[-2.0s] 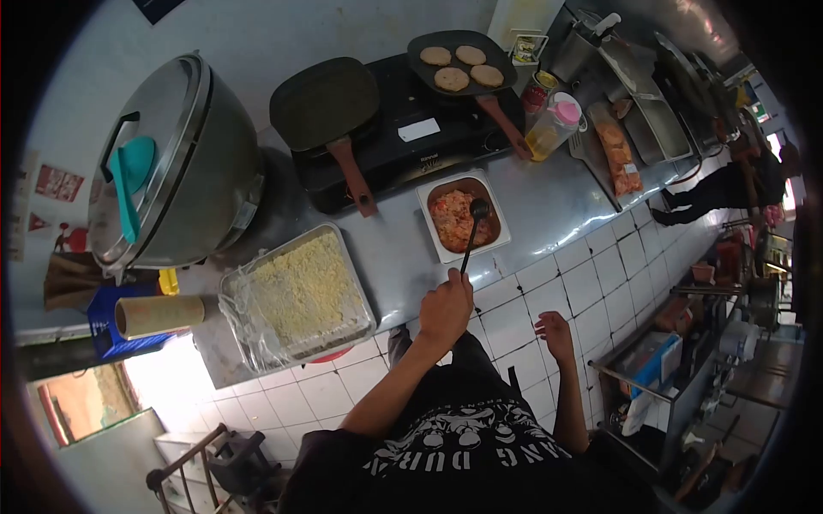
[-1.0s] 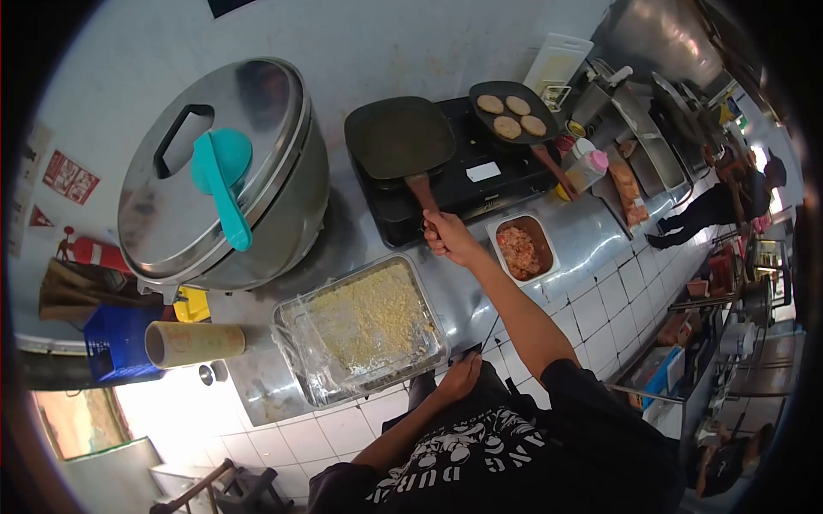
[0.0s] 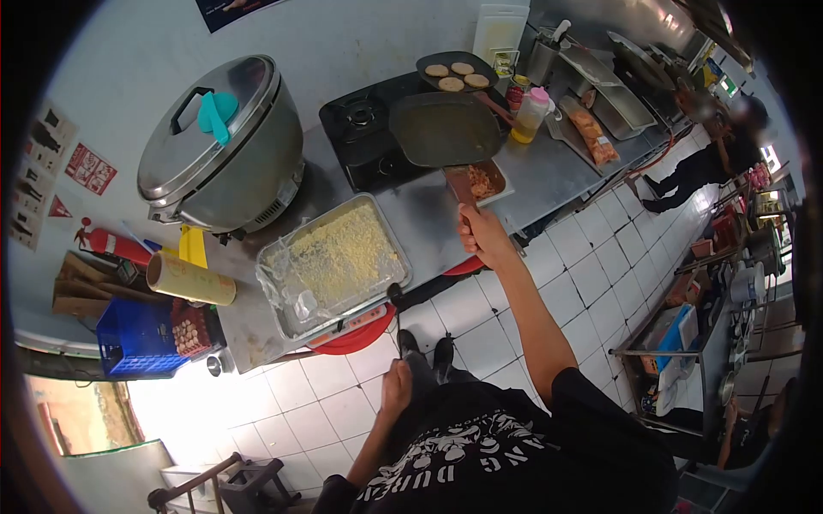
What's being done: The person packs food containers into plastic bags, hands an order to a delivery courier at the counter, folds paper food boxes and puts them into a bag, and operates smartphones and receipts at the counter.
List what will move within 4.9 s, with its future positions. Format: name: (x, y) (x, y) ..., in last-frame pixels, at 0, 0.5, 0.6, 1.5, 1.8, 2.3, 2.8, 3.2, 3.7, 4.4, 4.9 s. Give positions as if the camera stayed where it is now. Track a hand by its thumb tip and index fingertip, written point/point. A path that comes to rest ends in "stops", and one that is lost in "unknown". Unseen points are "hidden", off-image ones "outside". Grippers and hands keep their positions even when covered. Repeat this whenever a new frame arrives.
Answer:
square black grill pan with brown handle: (445, 132) (496, 179) (504, 184) (522, 192) (518, 191) (525, 182) (554, 244) (584, 417) outside (600, 381) (537, 179)
small black long-handled spoon: (397, 319) (319, 396) (318, 406) (314, 425) (314, 435) (318, 462) outside outside outside (354, 486) (342, 457)
left hand: (403, 364)/(405, 371) (336, 429)/(343, 435) (331, 435)/(339, 441) (325, 442)/(329, 447) (328, 454)/(327, 455) (326, 475)/(332, 479) outside outside outside (357, 506)/(356, 503) (350, 469)/(348, 470)
right hand: (461, 207)/(465, 220) (499, 259)/(501, 272) (503, 263)/(504, 277) (509, 257)/(510, 270) (507, 256)/(509, 271) (509, 248)/(509, 266) (549, 312)/(548, 321) (559, 483)/(557, 487) outside (571, 453)/(569, 457) (521, 260)/(522, 274)

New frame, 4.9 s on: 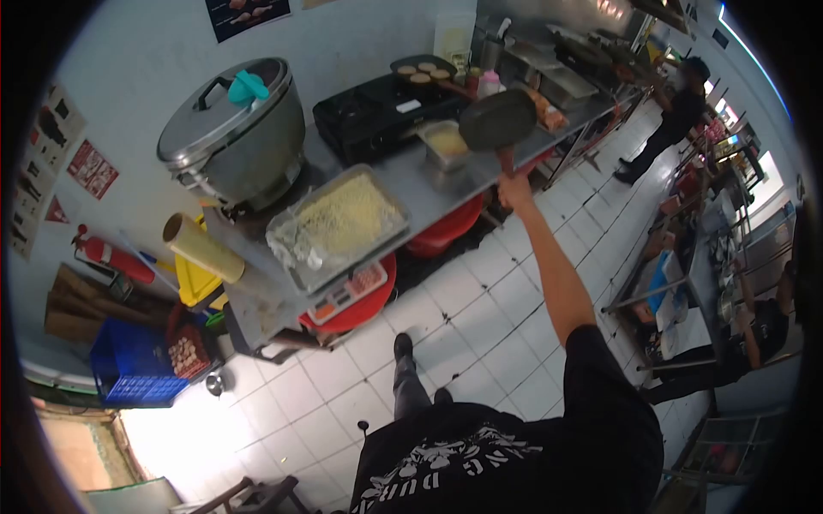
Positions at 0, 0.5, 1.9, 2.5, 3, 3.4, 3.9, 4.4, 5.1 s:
square black grill pan with brown handle: (498, 122) (482, 121) (434, 107) (347, 94) (351, 97) (351, 97) (351, 97) (351, 97) hidden
small black long-handled spoon: (364, 430) (330, 373) (332, 357) (332, 361) (326, 329) (428, 179) (512, 227) (520, 146) hidden
left hand: (374, 443)/(373, 445) (340, 393)/(340, 398) (335, 374)/(335, 379) (329, 361)/(328, 366) (333, 339)/(329, 345) (430, 203)/(440, 212) (513, 245)/(522, 255) (520, 164)/(526, 172) (659, 354)/(659, 353)
right hand: (498, 175)/(502, 187) (489, 179)/(497, 186) (430, 155)/(429, 161) (361, 118)/(364, 124) (420, 188)/(422, 187) (520, 397)/(518, 403) (563, 414)/(558, 421) (638, 350)/(636, 353) (638, 426)/(636, 428)

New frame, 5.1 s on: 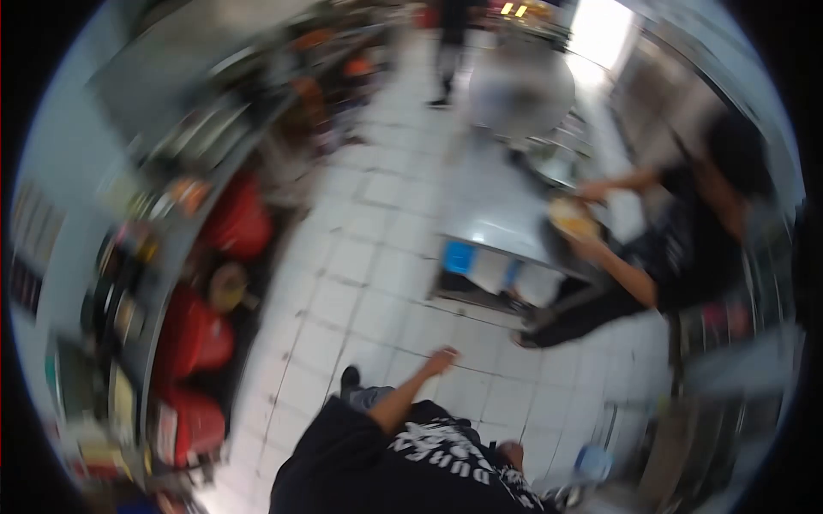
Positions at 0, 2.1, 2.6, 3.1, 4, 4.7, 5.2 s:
left hand: (452, 366)/(456, 361) (640, 186)/(636, 186) unknown
right hand: (494, 446)/(494, 448) (675, 181)/(676, 186) unknown

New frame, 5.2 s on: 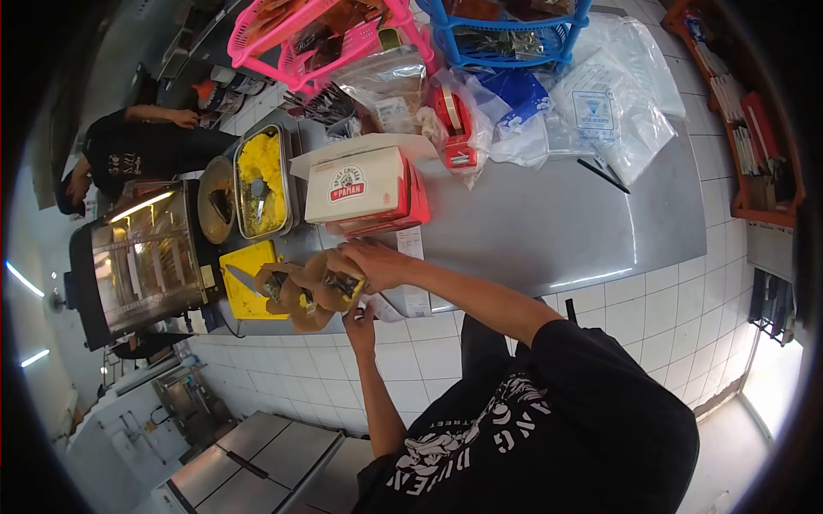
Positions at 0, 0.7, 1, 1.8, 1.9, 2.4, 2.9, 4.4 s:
brown paper food box: (334, 280) (352, 294) (469, 250) (553, 166) stops
white paper receipt: (383, 308) (385, 341) (434, 335) (513, 229) (520, 227) (522, 242) stops
black pen: (603, 176) (603, 176) (603, 176) (603, 176) (603, 176) (603, 176) (570, 263) (557, 274)
left hand: (374, 309)/(359, 300) (376, 326)/(361, 314) (421, 322)/(411, 310) (528, 277)/(505, 246) (527, 268)/(518, 237) (525, 270)/(514, 242) (526, 270)/(510, 239) (527, 270)/(507, 236)
right hand: (366, 292)/(340, 252) (366, 320)/(351, 270) (483, 282)/(493, 218) (514, 230)/(526, 225) (526, 237)/(537, 222) (609, 204)/(612, 194) (562, 256)/(556, 248) (535, 268)/(538, 263)

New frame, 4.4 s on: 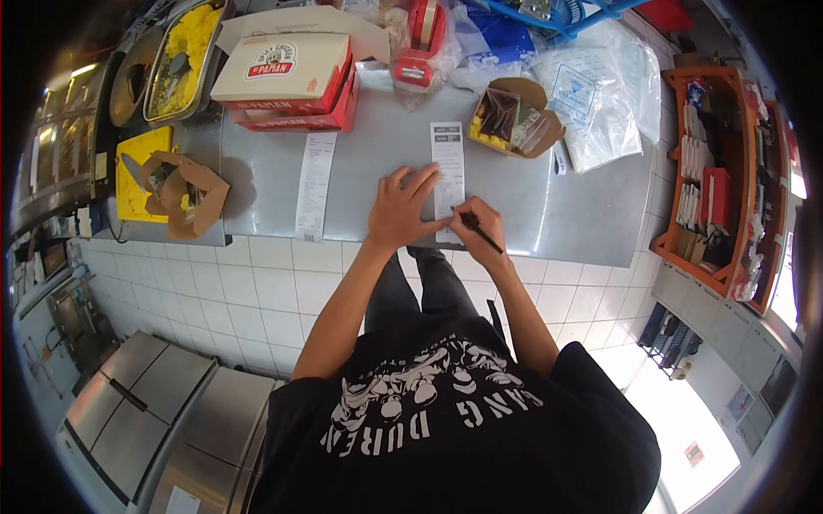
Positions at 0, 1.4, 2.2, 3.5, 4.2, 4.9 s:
brown paper food box: (513, 120) (513, 120) (494, 120) (513, 146) (504, 144) (518, 159)
white paper receipt: (449, 181) (434, 151) stops
black pen: (480, 231) hidden hidden (504, 195) stops
left hand: (447, 217)/(436, 173) (179, 231)/(165, 238) (484, 139)/(461, 114) (500, 147)/(494, 143) (500, 150)/(493, 144) (510, 158)/(506, 149)
right hand: (456, 217)/(461, 213) (435, 186)/(440, 169) (522, 125)/(528, 125) (514, 145)/(512, 152) (511, 144)/(506, 149) (520, 152)/(519, 157)

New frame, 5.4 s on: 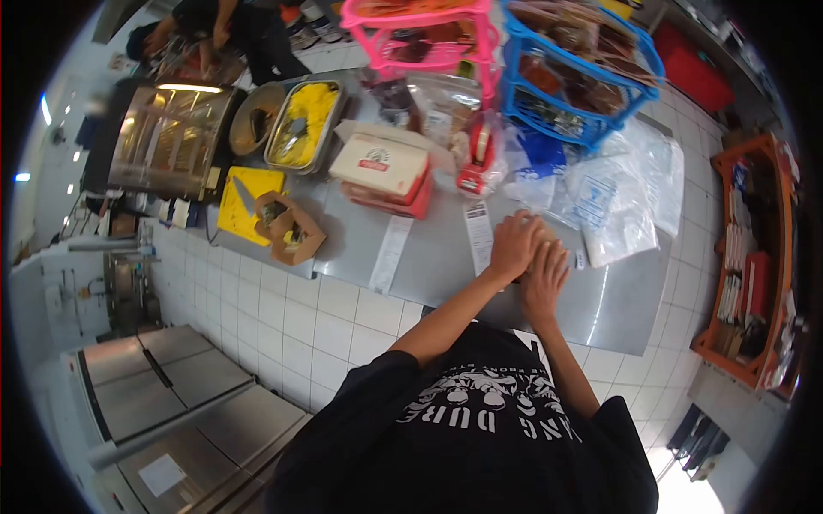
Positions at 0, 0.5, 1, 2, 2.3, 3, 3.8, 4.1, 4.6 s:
brown paper food box: (541, 242) (526, 234) stops
brown paper food box: (293, 234) (293, 234) (301, 236) (327, 237) (325, 234) (323, 239) (330, 239) stops
left hand: (542, 235)/(539, 218) (414, 303)/(414, 291) (273, 245)/(265, 232) (302, 248)/(303, 237) (305, 241)/(307, 237) (303, 245)/(303, 232) (314, 241)/(314, 236) stops
right hand: (525, 274)/(546, 244) (504, 258)/(524, 234) (305, 232)/(302, 225) (332, 231)/(338, 223) (314, 255)/(315, 247) (315, 245)/(309, 235) (316, 240)/(322, 239) stops

